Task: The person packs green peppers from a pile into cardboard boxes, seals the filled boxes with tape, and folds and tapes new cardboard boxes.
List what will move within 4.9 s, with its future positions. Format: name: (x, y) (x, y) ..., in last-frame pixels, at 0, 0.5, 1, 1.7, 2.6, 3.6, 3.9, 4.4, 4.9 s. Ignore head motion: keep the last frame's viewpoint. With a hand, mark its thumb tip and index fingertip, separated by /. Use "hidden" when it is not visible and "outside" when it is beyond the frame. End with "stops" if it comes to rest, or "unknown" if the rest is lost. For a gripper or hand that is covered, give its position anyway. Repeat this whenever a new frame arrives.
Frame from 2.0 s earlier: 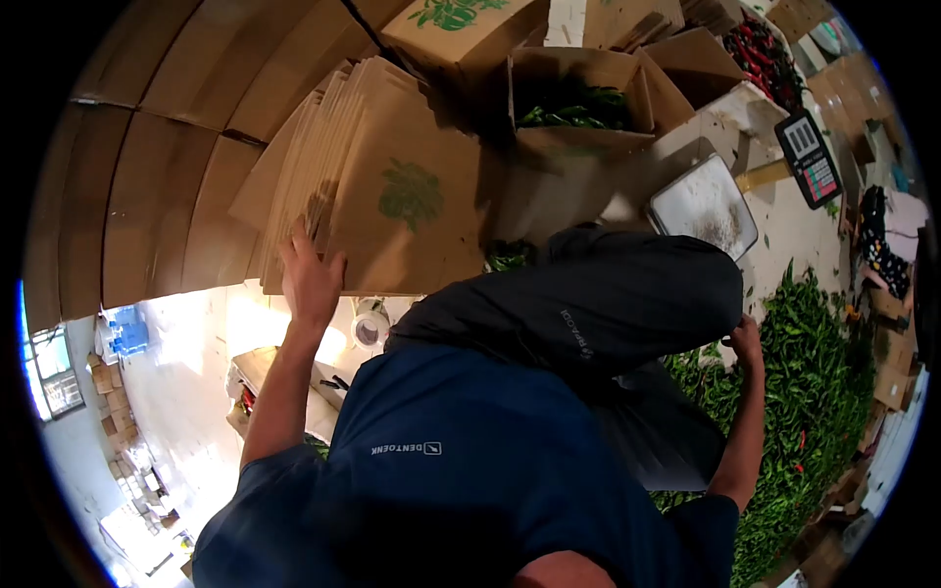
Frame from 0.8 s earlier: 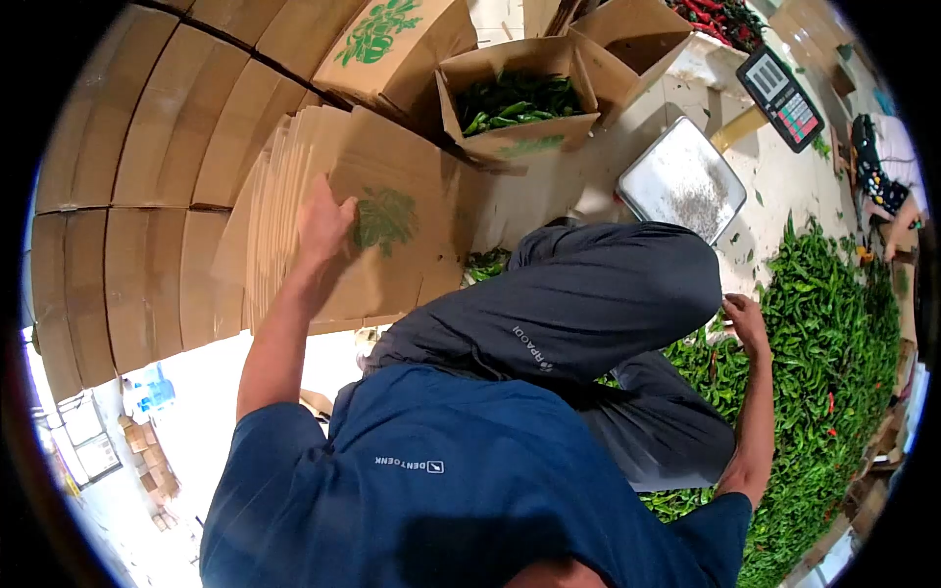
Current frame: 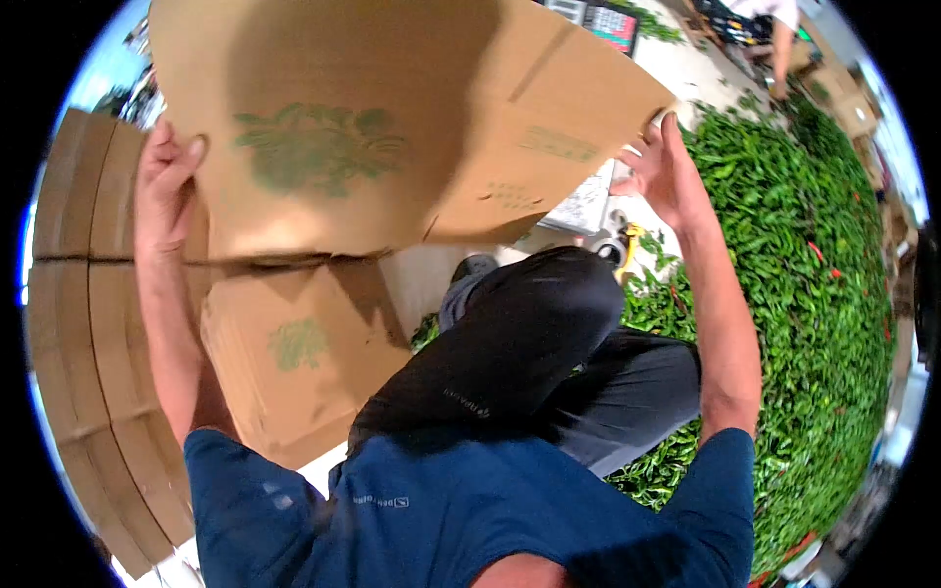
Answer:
cardboard box with green print: (397, 125) (579, 113) (548, 178) (576, 161) (565, 166) (606, 180) (611, 162) (588, 140) (597, 140)
yellow tape dispenser with tape roll: (615, 250) (615, 250) (618, 248) (627, 137) (619, 221) (731, 267) (743, 240) (752, 179) (753, 203)
left hand: (200, 143)/(201, 100) (475, 49)/(472, 41) (539, 51)/(540, 42) (613, 50)/(614, 38) (603, 44)/(600, 31) (591, 38)/(583, 34) (502, 42)/(492, 54) (524, 95)/(480, 81) (517, 104)/(491, 95)
right hand: (676, 118)/(629, 107) (699, 196)/(680, 184) (622, 254)/(641, 253) (640, 143)/(639, 121) (645, 217)/(615, 198) (723, 261)/(712, 248) (744, 240)/(737, 226) (750, 181)/(752, 175) (745, 207)/(748, 193)

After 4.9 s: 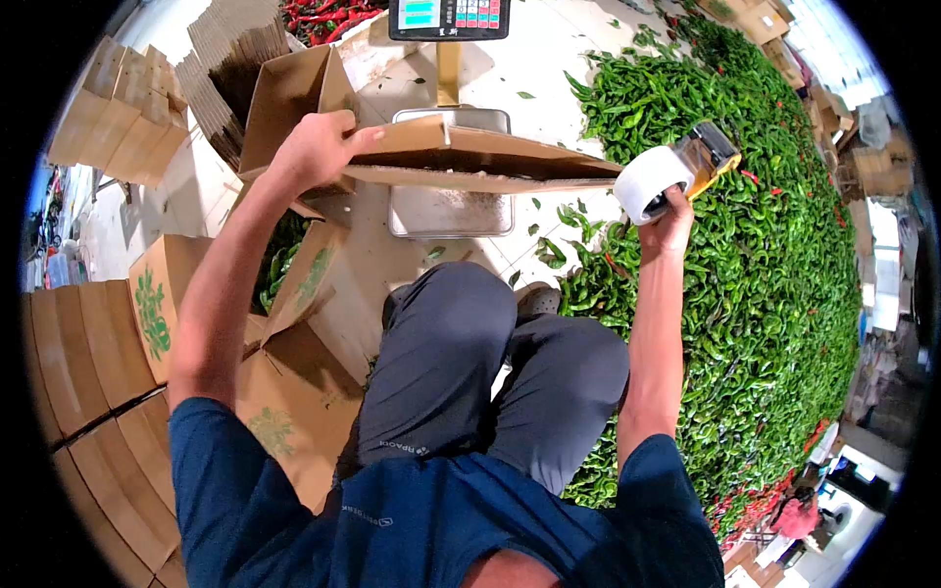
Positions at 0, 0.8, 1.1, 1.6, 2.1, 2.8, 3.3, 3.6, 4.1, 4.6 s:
cardboard box with green print: (478, 156) (429, 103) (460, 125) (454, 135) (446, 137) (439, 127) (440, 132) (444, 129) (431, 135) (426, 141)
yellow tape dispenser with tape roll: (676, 173) (554, 28) (527, 87) (578, 76) (495, 57) (468, 79) (481, 82) (479, 74) (471, 88) (436, 97)
left hand: (377, 144)/(349, 139) (337, 117)/(346, 122) (423, 133)/(425, 102) (422, 152)/(437, 113) (412, 124)/(398, 99) (404, 107)/(376, 76) (375, 101)/(378, 102) (440, 65)/(458, 76) (296, 115)/(306, 124) (328, 138)/(325, 151)
right hand: (668, 180)/(667, 157) (567, 50)/(542, 45) (535, 108)/(530, 90) (590, 107)/(594, 91) (514, 85)/(531, 74) (520, 114)/(533, 73) (522, 122)/(541, 79) (517, 119)/(537, 72) (521, 121)/(541, 92) (498, 122)/(516, 94)

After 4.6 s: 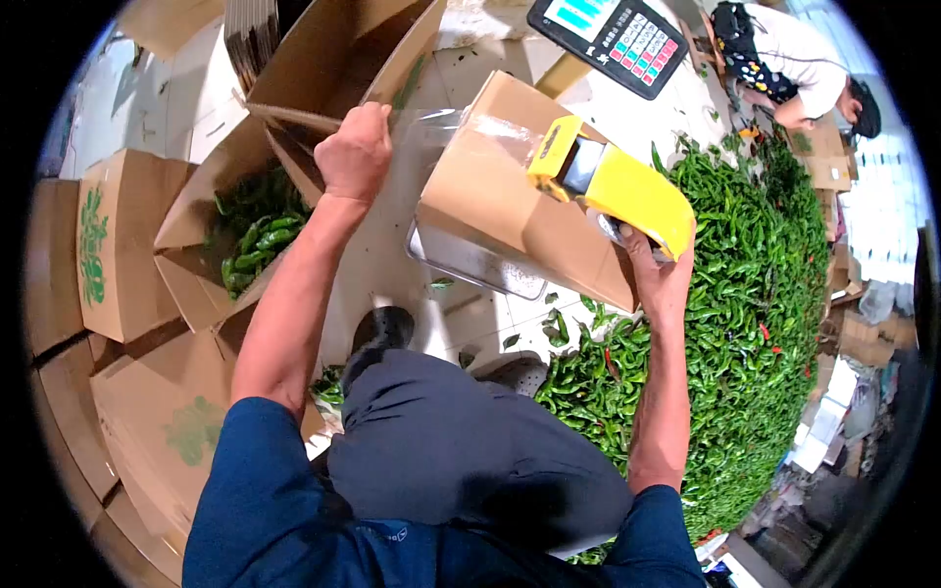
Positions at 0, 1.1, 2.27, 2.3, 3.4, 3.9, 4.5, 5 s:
cardboard box with green print: (522, 191) (528, 196) (548, 198) (549, 195) (557, 214) (487, 162) (496, 174) (505, 165)
yellow tape dispenser with tape roll: (610, 188) (595, 182) (605, 242) (604, 239) (490, 332) (422, 347) stops
left hand: (390, 112)/(376, 125) (486, 188)/(508, 80) (659, 284)/(690, 242) (658, 283)/(688, 244) (657, 231)/(687, 214) (427, 119)/(420, 123) (399, 159)/(397, 163) (430, 299)/(417, 299)
right hand: (627, 229)/(660, 205) (622, 226)/(654, 186) (617, 285)/(641, 255) (617, 284)/(641, 252) (520, 351)/(517, 336) (642, 235)/(632, 208) (643, 282)/(603, 278) (576, 330)/(572, 326)

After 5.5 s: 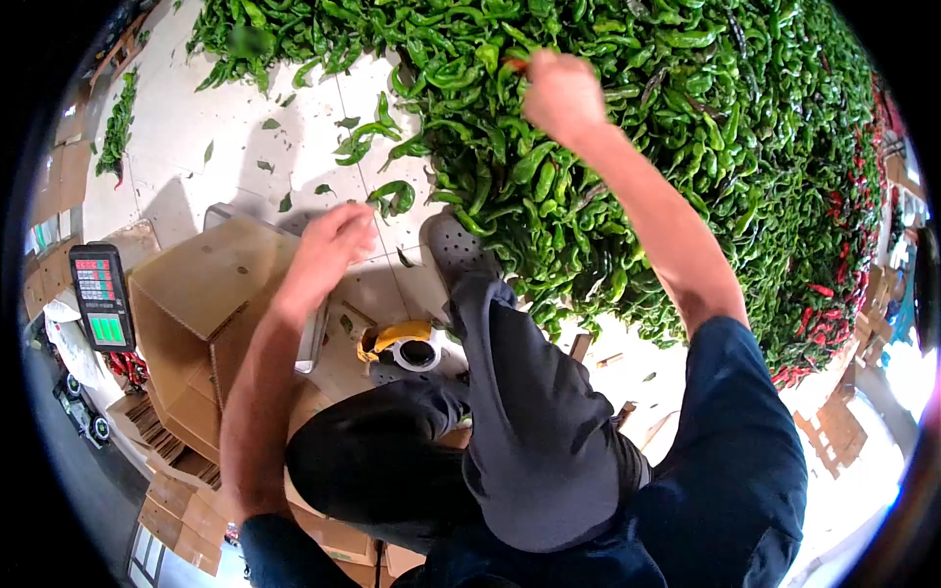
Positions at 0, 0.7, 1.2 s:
thin red pepper: (518, 65) (342, 251) (342, 251)
dark red pepper: hidden (478, 161) (486, 183)
left hand: (367, 223)/(375, 215) (463, 153)/(461, 148) (457, 142)/(456, 144)
right hand: (538, 92)/(540, 82) (476, 184)/(497, 163) (483, 206)/(496, 192)

